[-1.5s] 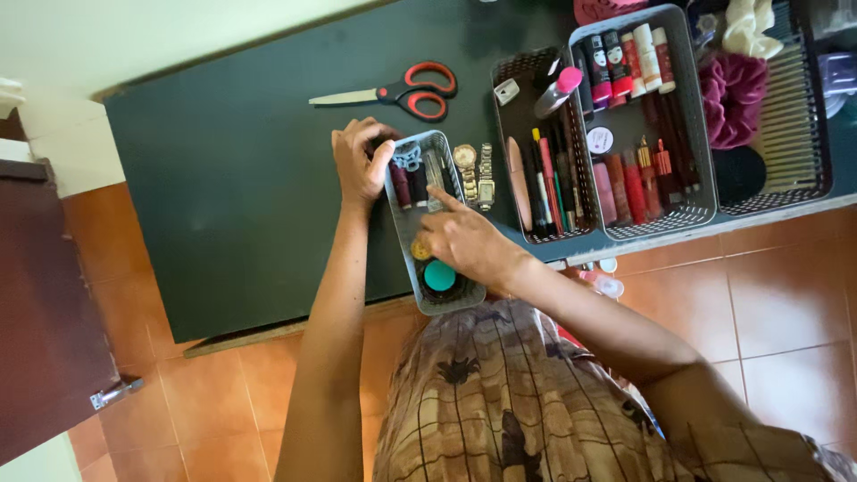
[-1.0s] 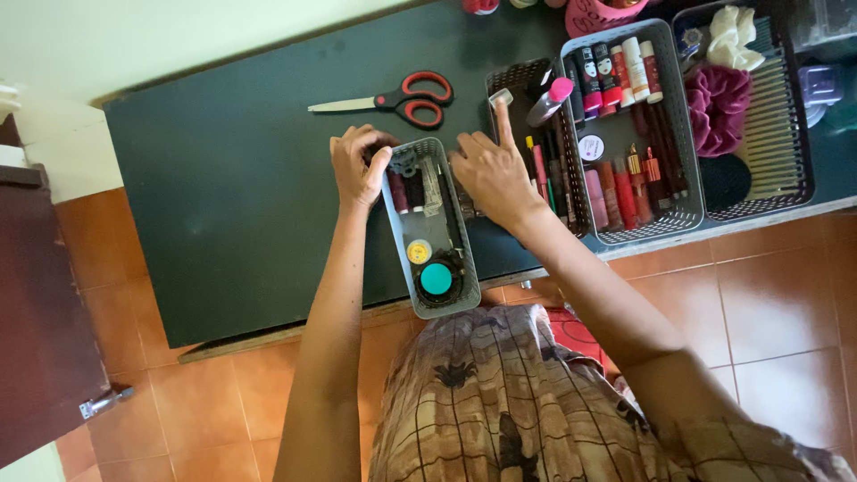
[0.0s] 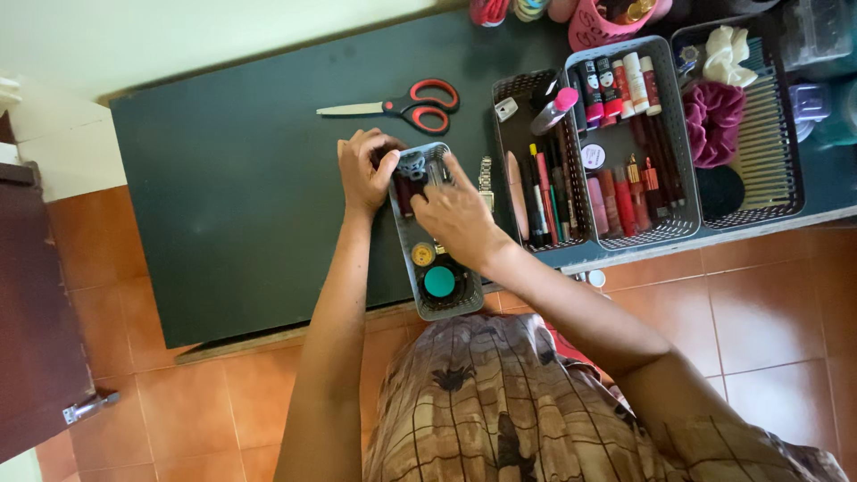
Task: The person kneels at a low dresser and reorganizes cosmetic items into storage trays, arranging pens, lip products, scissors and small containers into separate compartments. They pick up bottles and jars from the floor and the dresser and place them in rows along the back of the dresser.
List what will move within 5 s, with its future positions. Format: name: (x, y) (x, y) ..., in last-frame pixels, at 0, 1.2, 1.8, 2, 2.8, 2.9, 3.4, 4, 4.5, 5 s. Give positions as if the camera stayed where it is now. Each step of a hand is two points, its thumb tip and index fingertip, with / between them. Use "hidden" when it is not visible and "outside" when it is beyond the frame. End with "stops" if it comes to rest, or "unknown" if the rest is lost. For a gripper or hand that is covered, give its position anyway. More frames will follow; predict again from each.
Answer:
small light-blue basket: (435, 234) (439, 231) (438, 230) (439, 230) (440, 227) (439, 225) (434, 220) (435, 208) (436, 213) (448, 182)
silver rectangular watch: (486, 190) (447, 240) (444, 236) (443, 234) (444, 231) (444, 231) hidden hidden hidden hidden
red-handled scissors: (396, 107) (396, 107) (396, 107) (396, 107) (395, 101) (404, 99) (444, 198) (446, 212) (473, 199) (473, 199)
left hand: (400, 155)/(402, 153) (402, 153)/(399, 153) (402, 152)/(398, 151) (401, 152)/(399, 153) (400, 150)/(391, 153) (400, 148)/(392, 151) (392, 143)/(389, 150) (395, 141)/(396, 142) (408, 215)/(382, 177) (427, 193)/(408, 139)
right hand: (440, 209)/(433, 206) (447, 218)/(441, 218) (435, 202)/(432, 200) (453, 201)/(441, 200) (424, 104)/(417, 82) (432, 104)/(424, 79) (452, 236)/(456, 191) (455, 250)/(459, 218) (520, 252)/(525, 237) (520, 256)/(525, 238)

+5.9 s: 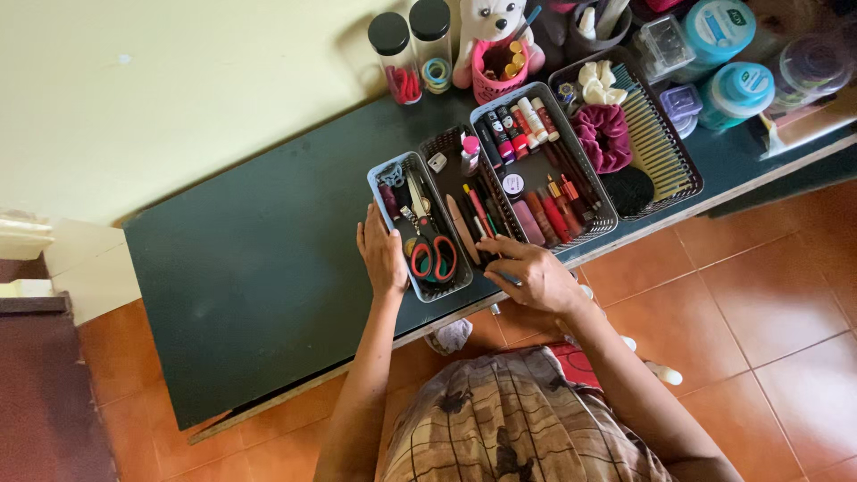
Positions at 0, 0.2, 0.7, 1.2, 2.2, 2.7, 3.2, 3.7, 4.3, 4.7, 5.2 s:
small light-blue basket: (419, 226) (421, 225) (422, 224) (423, 224) (400, 229) (417, 243) stops
tall tan bottle with gold cap: (572, 314) (572, 314) (572, 314) (572, 314) (572, 314) (572, 314) (572, 314) (572, 314) (572, 314) (578, 298) (700, 307)
left hand: (392, 231)/(379, 201) (390, 228)/(383, 200) (390, 229)/(383, 200) (392, 230)/(382, 200) (369, 243)/(364, 215) (434, 303)/(397, 280) (605, 276)/(650, 260) (607, 291)/(656, 248) (603, 281)/(648, 247) (609, 263)/(642, 248) (614, 260)/(649, 241)
right hand: (489, 276)/(492, 270) (489, 277)/(493, 272) (490, 283)/(490, 276) (531, 253)/(524, 242) (609, 298)/(618, 271) (700, 362)/(691, 352) (695, 373)/(703, 349) (696, 375)/(717, 334) (592, 318)/(596, 314) (578, 291)/(584, 280) (734, 310)/(735, 302)

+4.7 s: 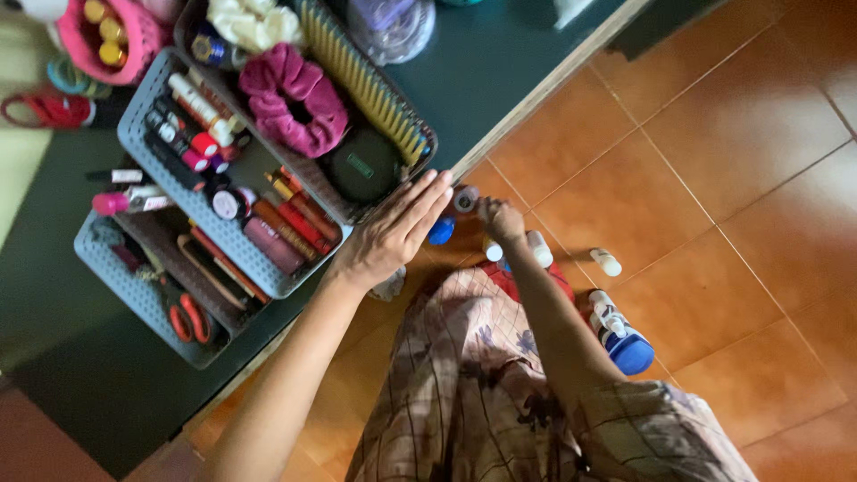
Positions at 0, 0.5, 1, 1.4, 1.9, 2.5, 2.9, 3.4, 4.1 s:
tall tan bottle with gold cap: (482, 210) (597, 197) (619, 206) (6, 66) (30, 55) (32, 118) stops
left hand: (420, 215)/(445, 187) (426, 208)/(451, 175) (416, 253)/(407, 221) outside/(3, 234) (72, 231)/(52, 198) (84, 229)/(80, 201) (43, 257)/(69, 222) (367, 285)/(361, 273) (459, 224)/(473, 173)
right hand: (475, 205)/(481, 189) (631, 194)/(638, 179) (735, 231)/(737, 175) (86, 95)/outside outside (274, 164)/(267, 120) (639, 329)/(636, 324) (640, 338)/(636, 333) (604, 353)/(655, 342)

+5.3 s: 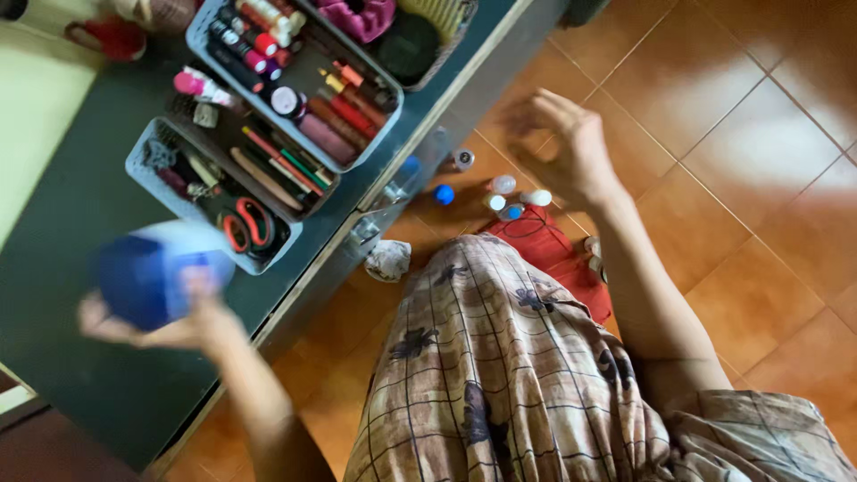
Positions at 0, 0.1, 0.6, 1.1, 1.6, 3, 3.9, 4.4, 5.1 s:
blue-lidded Vaseline jar: (161, 274) (107, 313) (99, 334) (106, 318) stops
pale green jar with dark lid: hidden (610, 272) (610, 272) (610, 272) (620, 274) (536, 71) (29, 121) (54, 58) (63, 50)
left hand: (207, 267)/(124, 287) (137, 294)/(66, 335) (103, 315)/(40, 370) (441, 157)/(447, 132) (469, 119)/(486, 54) (516, 134)/(502, 32) (84, 95)/outside (118, 48)/(9, 53) (118, 53)/(19, 55)
right hand: (506, 155)/(503, 120) (522, 137)/(519, 125) (601, 142)/(601, 135) (627, 206)/(630, 200) (616, 268)/(622, 263) (527, 117)/(567, 20) (453, 55)/(453, 43) (460, 65)/(452, 50) (467, 55)/(460, 41)

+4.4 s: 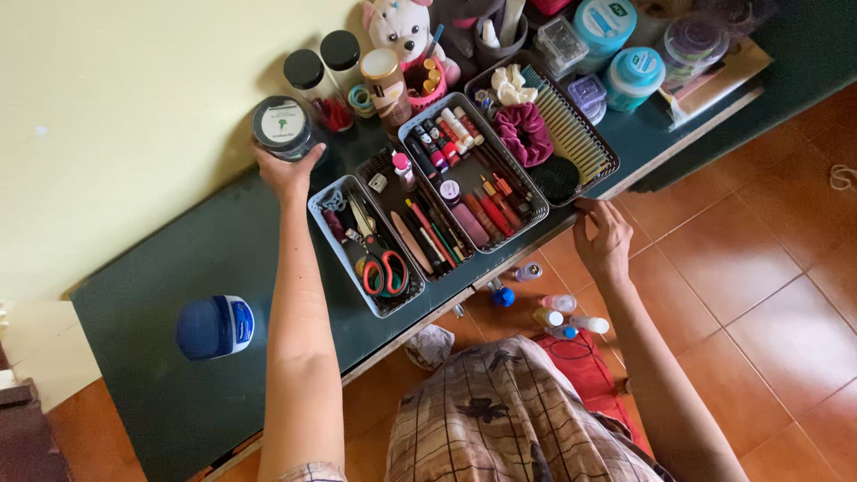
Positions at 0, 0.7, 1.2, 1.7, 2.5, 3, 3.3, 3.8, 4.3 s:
pale green jar with dark lid: (287, 130) (294, 127) (289, 127) (299, 148) stops
white spray bottle: (645, 403) (645, 403) (645, 403) (645, 403) (647, 407) (645, 396) (672, 398) (644, 286) (238, 254)
left hand: (328, 134)/(253, 117) (322, 136)/(263, 122) (319, 122)/(245, 122) (366, 212)/(330, 210) (559, 271)/(567, 254) (562, 276)/(567, 256) (564, 277)/(568, 253) (604, 311)/(608, 267) (271, 245)/(205, 254)
right hand: (581, 214)/(579, 203) (587, 208)/(586, 198) (585, 213)/(583, 200) (640, 297)/(637, 289) (651, 409)/(659, 401) (641, 379)/(657, 384) (665, 387)/(700, 395) (654, 308)/(671, 266) (604, 279)/(603, 261)

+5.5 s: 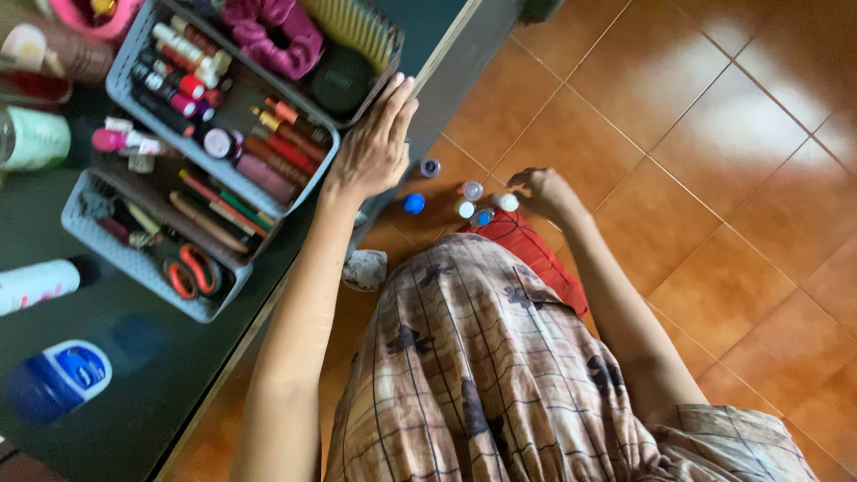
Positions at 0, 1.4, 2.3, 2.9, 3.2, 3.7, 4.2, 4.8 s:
yellow bottle with white cap: (463, 209) (463, 209) (461, 213) (498, 120) (383, 70) outside outside outside
slim clear bottle with white cap: (503, 201) (505, 197) (507, 184) stops
left hand: (402, 139)/(412, 101) (396, 133)/(410, 103) (404, 130)/(416, 97) (440, 134)/(427, 83) (413, 116)/(347, 48) outside outside (53, 96)/outside
right hand: (512, 191)/(505, 184) (501, 198)/(484, 180) (448, 208)/(447, 201) (530, 100)/(535, 68) (396, 67)/outside (366, 111)/(347, 68) (471, 123)/(475, 82) (470, 134)/(475, 92)

